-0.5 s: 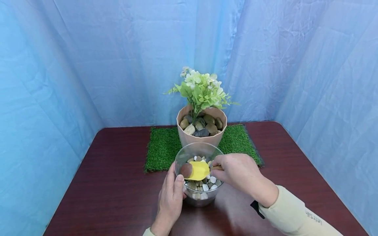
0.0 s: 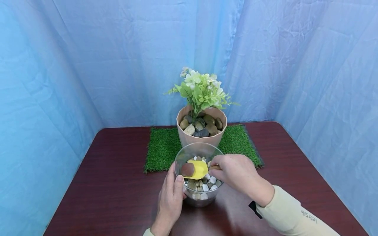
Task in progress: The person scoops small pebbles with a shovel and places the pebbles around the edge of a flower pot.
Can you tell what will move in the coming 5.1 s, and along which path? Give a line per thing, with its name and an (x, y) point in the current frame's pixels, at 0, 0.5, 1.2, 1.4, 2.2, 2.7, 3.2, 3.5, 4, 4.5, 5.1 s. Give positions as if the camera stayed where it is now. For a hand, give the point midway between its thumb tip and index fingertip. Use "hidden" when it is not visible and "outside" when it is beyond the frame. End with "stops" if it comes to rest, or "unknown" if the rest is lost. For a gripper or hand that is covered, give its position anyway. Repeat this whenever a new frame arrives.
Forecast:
small yellow shovel with wooden handle: (201, 169) (201, 168) (200, 168) (201, 167) (205, 157) (211, 141) (215, 131) (216, 128) (217, 125) stops
large smooth reddish-brown pebble: (187, 170) (188, 169) (188, 167) (188, 166) (191, 153) (198, 136) (204, 125) (205, 122) (208, 119) stops
right hand: (212, 168) (211, 168) (209, 169) (210, 168) (216, 160) (223, 144) (224, 135) (224, 131) (225, 127) (223, 125) (222, 124)

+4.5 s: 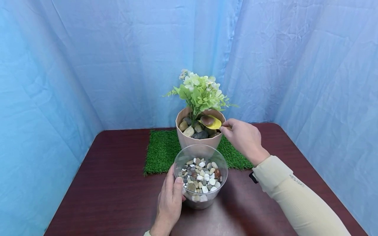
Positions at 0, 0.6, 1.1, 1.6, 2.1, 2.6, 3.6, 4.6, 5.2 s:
small yellow shovel with wooden handle: (216, 124) (215, 124) (215, 124) (215, 125) (214, 126) (215, 128) (217, 128) (225, 125) (245, 132)
right hand: (222, 126) (221, 126) (221, 125) (220, 126) (221, 127) (224, 130) (230, 132) (235, 128) (252, 138)

